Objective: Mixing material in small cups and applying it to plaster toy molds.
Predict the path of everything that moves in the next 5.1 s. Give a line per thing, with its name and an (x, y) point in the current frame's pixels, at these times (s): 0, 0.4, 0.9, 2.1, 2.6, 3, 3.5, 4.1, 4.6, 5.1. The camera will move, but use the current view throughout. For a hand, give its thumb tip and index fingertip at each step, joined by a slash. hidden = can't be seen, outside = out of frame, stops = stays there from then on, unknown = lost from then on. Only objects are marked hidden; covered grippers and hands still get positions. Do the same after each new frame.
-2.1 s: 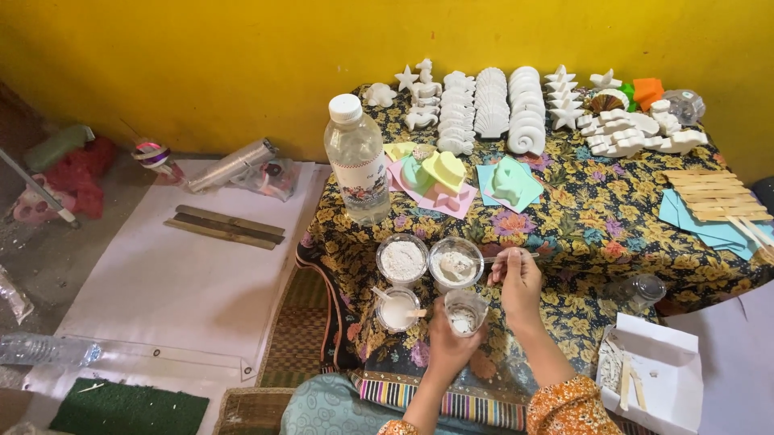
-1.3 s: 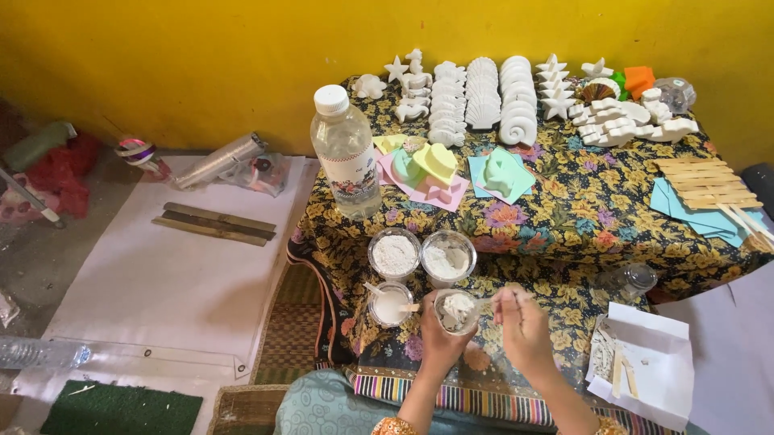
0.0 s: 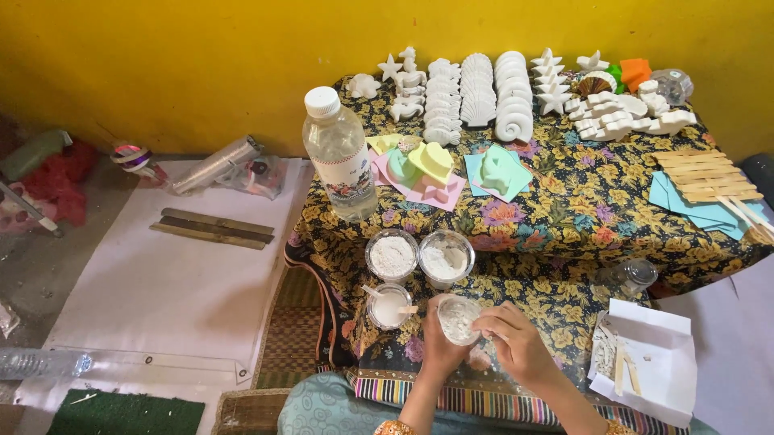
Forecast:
right hand: (490, 333)/(473, 330) (485, 329)/(475, 322) (489, 345)/(482, 331) (488, 344)/(475, 338) (504, 335)/(488, 332) (486, 333)/(478, 330) (496, 337)/(480, 329) (490, 352)/(473, 348) (492, 346)/(485, 334) (488, 362)/(476, 357)

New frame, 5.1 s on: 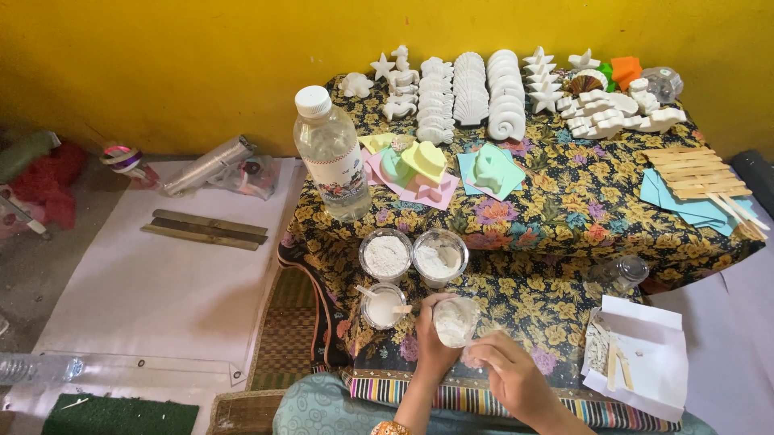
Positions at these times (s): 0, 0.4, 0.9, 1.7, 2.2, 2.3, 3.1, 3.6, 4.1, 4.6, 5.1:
clear plastic powder spoon: (462, 337) (466, 331) (461, 324) (470, 324) (468, 321) (469, 322) (469, 330) (463, 326) (473, 309) (450, 257) (463, 252)
left hand: (473, 325)/(450, 297) (475, 331)/(452, 297) (480, 334)/(454, 298) (484, 338)/(455, 298) (476, 325)/(454, 293) (474, 324)/(456, 297) (475, 324)/(452, 297) (471, 326)/(453, 297) (469, 325)/(440, 290) (468, 321)/(430, 282) (464, 323)/(440, 292)
right hand: (481, 361)/(469, 355) (482, 350)/(471, 346) (496, 341)/(465, 334) (517, 345)/(490, 350) (505, 345)/(478, 338) (498, 341)/(476, 328) (496, 355)/(482, 347) (488, 345)/(467, 336) (508, 310)/(492, 303) (465, 261)/(459, 257) (495, 247)/(483, 245)

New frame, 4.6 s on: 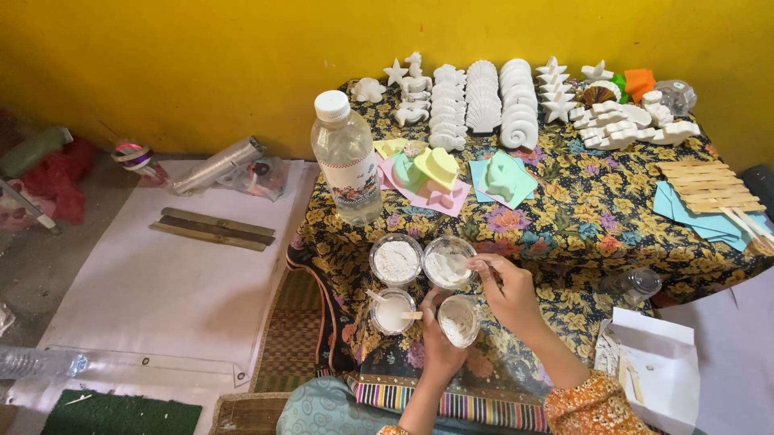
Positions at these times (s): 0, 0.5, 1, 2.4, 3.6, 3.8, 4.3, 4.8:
clear plastic powder spoon: (462, 262) (475, 258) (475, 322) (463, 262) (478, 336) (477, 331) (473, 330) (464, 260)
left hand: (478, 327)/(440, 287) (473, 329)/(450, 297) (476, 329)/(451, 294) (475, 324)/(438, 285) (483, 335)/(460, 302) (483, 335)/(459, 303) (479, 335)/(460, 305) (478, 329)/(452, 296)
right hand: (478, 267)/(471, 262) (507, 253)/(495, 252) (511, 348)/(489, 340) (483, 262)/(478, 256) (502, 353)/(492, 350) (504, 344)/(491, 338) (498, 335)/(482, 331) (477, 254)/(472, 249)

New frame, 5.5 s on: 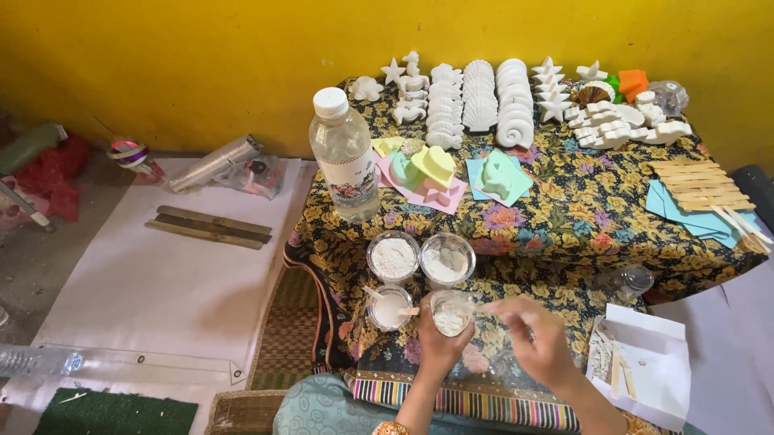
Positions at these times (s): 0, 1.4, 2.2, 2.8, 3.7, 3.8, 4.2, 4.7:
small clear plastic mixing cup: (452, 313) hidden (484, 315) stops
clear plastic powder spoon: (470, 309) hidden (460, 246) stops
clear water bottle with white label: (346, 160) (345, 160) (591, 346) (574, 356) (582, 355) (575, 350) (571, 368) (551, 374)
white bottle cap: (330, 101) (333, 101) (631, 305) (595, 338) (658, 372) (652, 363) (465, 349) (443, 340)
left hand: (472, 321)/(446, 291) (488, 339)/(457, 296) (502, 334)/(467, 308) (576, 377)/(556, 320) (644, 386)/(633, 333) (655, 370)/(614, 326) (475, 354)/(457, 327) (456, 352)/(441, 327)
right hand: (500, 315)/(494, 311) (319, 176)/(353, 134) (558, 370)/(608, 302) (535, 379)/(589, 331) (538, 376)/(586, 333) (534, 376)/(587, 330) (548, 395)/(578, 330) (547, 412)/(549, 346)

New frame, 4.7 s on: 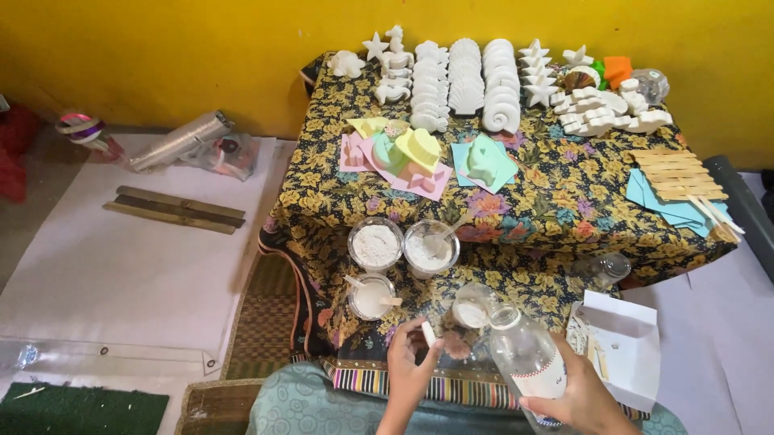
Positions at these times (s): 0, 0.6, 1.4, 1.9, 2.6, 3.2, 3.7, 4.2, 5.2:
clear water bottle with white label: (532, 366) (531, 375) (531, 374) (527, 369) (529, 374) (526, 378) (535, 378) (459, 300) (329, 134)
white bottle cap: (428, 334) (424, 336) (424, 338) (443, 344) (430, 346) (479, 333) (557, 339) (468, 226) (314, 72)
left hand: (440, 345)/(425, 320) (436, 348)/(422, 323) (437, 349)/(422, 326) (456, 357)/(440, 330) (436, 356)/(429, 332) (492, 348)/(482, 314) (556, 373)/(571, 341) (341, 354)/(329, 336) (389, 334)/(355, 312)
right hand: (528, 403)/(531, 339) (527, 405)/(536, 344) (528, 404)/(534, 347) (516, 404)/(530, 345) (525, 412)/(535, 353) (517, 419)/(524, 350) (521, 411)/(538, 339) (447, 362)/(464, 241) (296, 157)/(339, 95)

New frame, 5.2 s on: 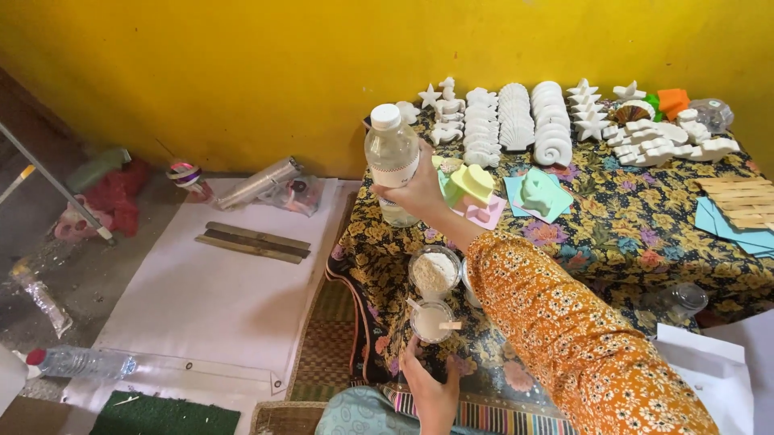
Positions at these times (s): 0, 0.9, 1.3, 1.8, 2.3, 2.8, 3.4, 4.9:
small clear plastic mixing cup: (539, 337) (539, 337) (539, 337) (539, 337) (539, 337) (559, 354) (569, 349) (571, 343)
small pale plastic stirring spoon: (415, 306) (421, 320) (440, 315) (454, 311) (564, 337) (565, 351) (576, 347) (574, 344)
left hand: (452, 361)/(418, 337) (447, 349)/(420, 328) (447, 347)/(423, 329) (448, 350)/(419, 328) (554, 394)/(516, 346) (584, 369)/(552, 334) (571, 379)/(559, 334) (581, 366)/(559, 321)
right hand: (371, 190)/(407, 136) (430, 327)/(426, 328) (442, 318)/(447, 316) (468, 304)/(472, 307) (584, 341)/(604, 354) (576, 354)/(580, 354) (588, 352)/(594, 352) (581, 348)/(589, 345)

